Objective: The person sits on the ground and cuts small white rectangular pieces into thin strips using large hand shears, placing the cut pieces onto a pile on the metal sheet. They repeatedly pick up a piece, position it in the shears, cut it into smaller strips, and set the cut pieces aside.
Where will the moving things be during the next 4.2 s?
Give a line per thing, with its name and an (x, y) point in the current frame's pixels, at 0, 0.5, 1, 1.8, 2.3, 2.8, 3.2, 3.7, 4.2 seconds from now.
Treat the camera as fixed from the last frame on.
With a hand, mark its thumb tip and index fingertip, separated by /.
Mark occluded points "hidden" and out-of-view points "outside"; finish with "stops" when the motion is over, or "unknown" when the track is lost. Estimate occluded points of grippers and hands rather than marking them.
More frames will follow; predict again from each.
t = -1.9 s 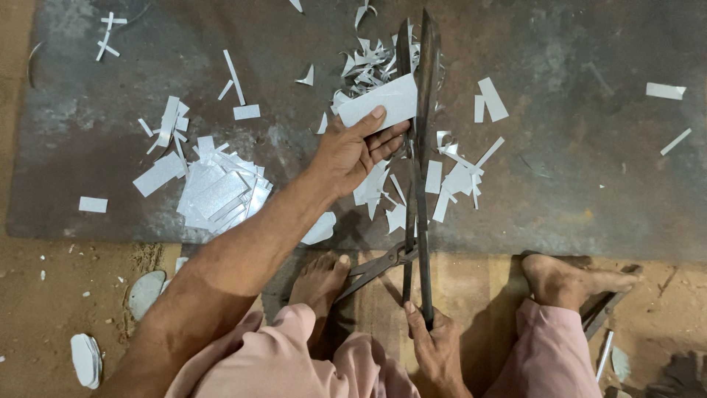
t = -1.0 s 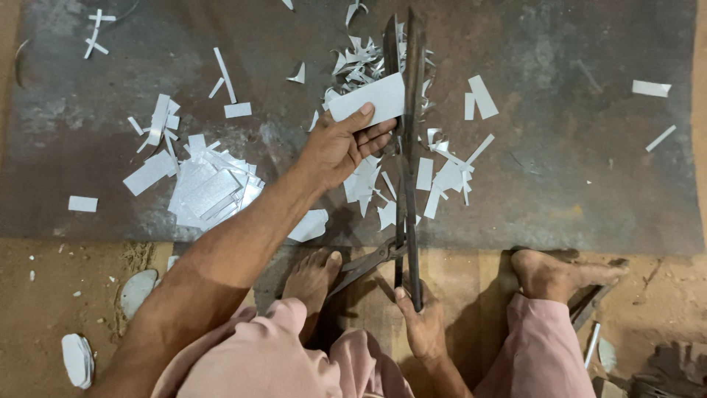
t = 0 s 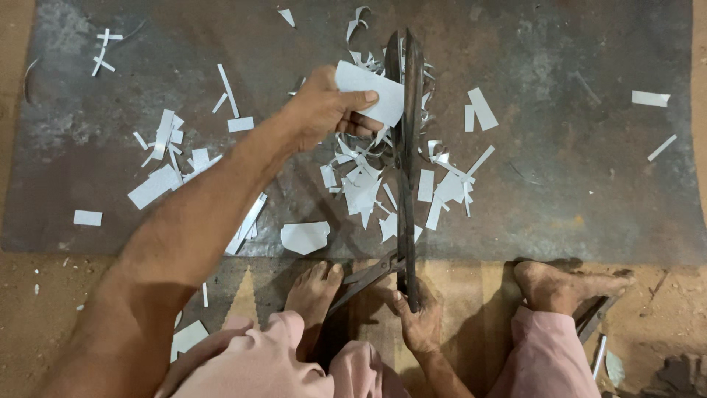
large iron hand shears: (405, 171) (403, 173) (407, 180) (409, 172) (407, 176) (405, 185) (402, 174) (390, 189) (390, 189)
white rectangular metal piece: (370, 93) (363, 91) (368, 115) (384, 91) (383, 88) (382, 132) (375, 171) (396, 262) (426, 229)
left hand: (375, 93)/(378, 92) (365, 97)/(370, 99) (371, 119)/(379, 128) (389, 94)/(389, 94) (387, 91)/(389, 93) (384, 137)/(382, 144) (372, 175)/(379, 174) (395, 268)/(403, 261) (425, 216)/(421, 228)
right hand: (394, 292)/(405, 278) (391, 291)/(402, 284) (399, 324)/(403, 331) (398, 302)/(404, 289) (393, 290)/(408, 282) (408, 323)/(411, 343) (394, 275)/(394, 274) (425, 275)/(424, 255) (528, 300)/(550, 283)

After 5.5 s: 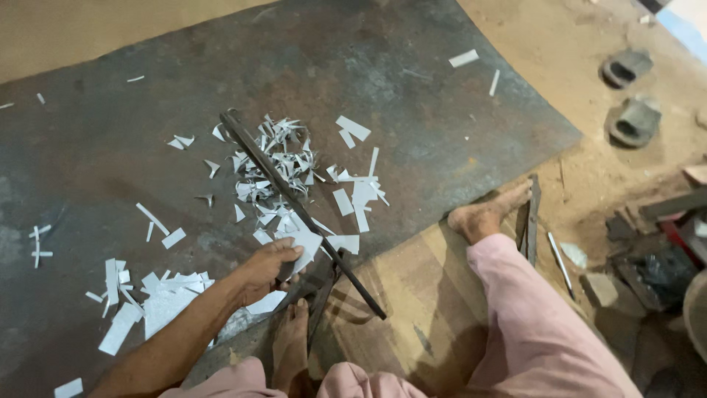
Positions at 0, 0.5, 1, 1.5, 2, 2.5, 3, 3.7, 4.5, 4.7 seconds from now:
large iron hand shears: (299, 210) (299, 210) (299, 210) (299, 210) (306, 196) (305, 193) (306, 188) (300, 189) (306, 192) (307, 191)
white rectangular metal piece: (299, 247) (313, 209) (310, 217) (235, 151) (256, 151) (256, 152) (256, 147) (254, 147) (262, 165) (258, 162)
left hand: (302, 249)/(303, 258) (312, 213)/(319, 210) (306, 223)/(309, 221) (231, 153)/(238, 157) (252, 149)/(256, 149) (253, 150)/(257, 155) (253, 147)/(259, 150) (256, 146)/(251, 149) (268, 164)/(267, 172) (262, 165)/(257, 166)
right hand: (518, 178)/(510, 188) (427, 182)/(450, 163) (316, 234)/(307, 197) (340, 260)/(349, 248) (370, 302)/(393, 318) (370, 301)/(387, 318) (360, 286)/(366, 280) (349, 280)/(359, 272) (357, 293)/(366, 275) (357, 295)/(362, 278)

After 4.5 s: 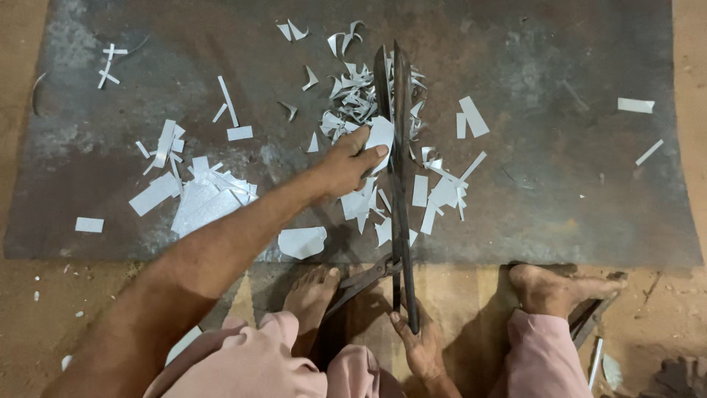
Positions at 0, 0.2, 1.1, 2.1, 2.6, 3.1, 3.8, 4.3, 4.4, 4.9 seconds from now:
large iron hand shears: (399, 188) (400, 185) (400, 189) (402, 185) (395, 177) (397, 180) (373, 188) stops
white rectangular metal piece: (379, 144) (374, 135) (367, 132) (372, 142) hidden hidden hidden hidden hidden hidden
white rectangular metal piece: hidden hidden hidden hidden hidden hidden hidden (231, 156) (234, 144) (267, 163)
left hand: (387, 148)/(377, 152) (379, 143)/(368, 135) (367, 136)/(371, 125) (375, 146)/(379, 126) (301, 231)/(312, 225) (223, 217)/(215, 193) (207, 216)/(206, 199) (235, 167)/(223, 148) (233, 156)/(230, 146) (251, 192)/(255, 167)
right hand: (393, 315)/(404, 294) (391, 313)/(399, 293) (401, 331)/(405, 355) (401, 325)/(404, 347) (387, 302)/(390, 324) (400, 294)/(395, 297) (375, 324)/(391, 307) (533, 290)/(534, 284) (558, 286)/(554, 279) (585, 310)/(575, 303)

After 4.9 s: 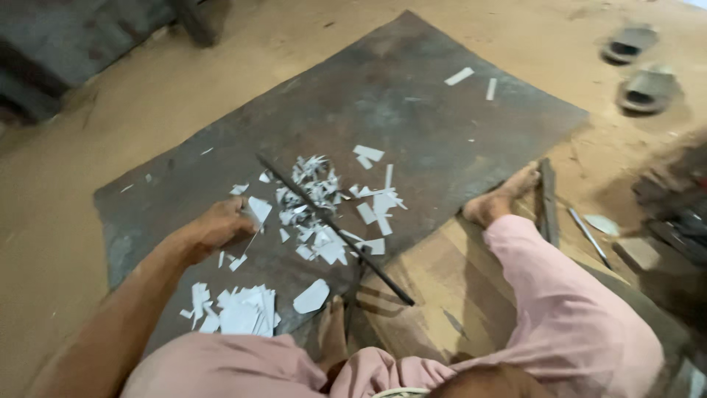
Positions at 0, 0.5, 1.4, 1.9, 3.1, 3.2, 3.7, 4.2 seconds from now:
large iron hand shears: (334, 227) (334, 227) (334, 227) (334, 227) (334, 227) (334, 227) (334, 227) (345, 202)
white rectangular metal piece: (254, 213) (294, 209) (314, 237) (321, 227) (316, 181) (311, 186) (264, 171) (279, 177)
left hand: (253, 227)/(252, 221) (297, 220)/(302, 209) (313, 246)/(318, 240) (315, 231)/(325, 219) (305, 196)/(294, 173) (307, 192)/(304, 187) (264, 173)/(271, 175) (281, 178)/(289, 178)
right hand: (474, 176)/(476, 179) (484, 170)/(486, 173) (484, 161)/(487, 160) (362, 212)/(361, 197) (332, 195)/(328, 168) (326, 196)/(321, 168) (352, 228)/(364, 220) (398, 279)/(417, 287)

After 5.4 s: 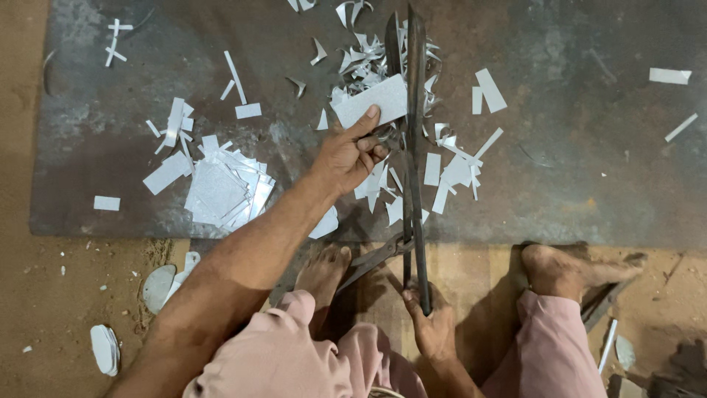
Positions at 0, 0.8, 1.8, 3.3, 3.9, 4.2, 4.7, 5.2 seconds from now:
white rectangular metal piece: (372, 103) (376, 86) (371, 90) (386, 71) (387, 108) (392, 126) (390, 235) (390, 136)
left hand: (375, 108)/(370, 114) (379, 87)/(377, 96) (373, 96)/(373, 101) (391, 76)/(393, 78) (387, 115)/(388, 122) (391, 131)/(390, 132) (389, 238)/(394, 232) (381, 141)/(374, 136)
right hand: (406, 294)/(416, 285) (403, 283)/(412, 268) (408, 297)/(410, 292) (400, 274)/(411, 262) (411, 303)/(417, 324) (398, 261)/(398, 277) (413, 233)/(416, 229) (430, 242)/(432, 242)

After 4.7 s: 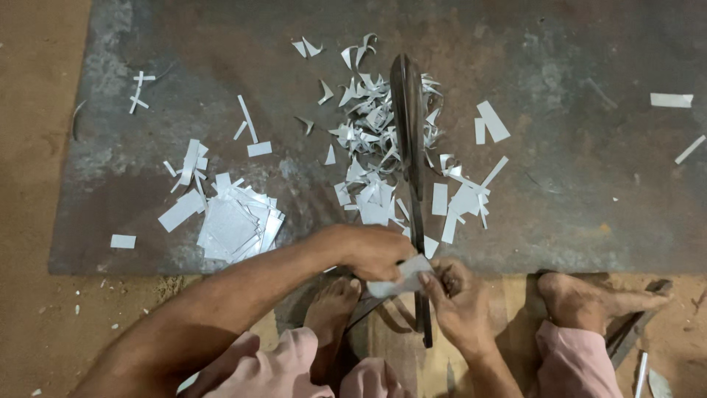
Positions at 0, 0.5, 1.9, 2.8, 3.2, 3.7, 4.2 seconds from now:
white rectangular metal piece: (400, 277) (396, 178) (397, 135) (399, 132) (400, 163) (398, 158) (390, 143)
left hand: (400, 282)/(404, 274) (388, 184)/(381, 179) (398, 133)/(397, 135) (401, 132)/(402, 140) (403, 165)/(399, 172) (403, 158)/(393, 170) (398, 146)/(396, 143)
right hand: (424, 275)/(426, 270) (442, 283)/(444, 281) (429, 345)/(432, 363) (417, 312)/(426, 299) (433, 357)/(430, 358) (424, 335)/(428, 317) (419, 327)/(425, 305)

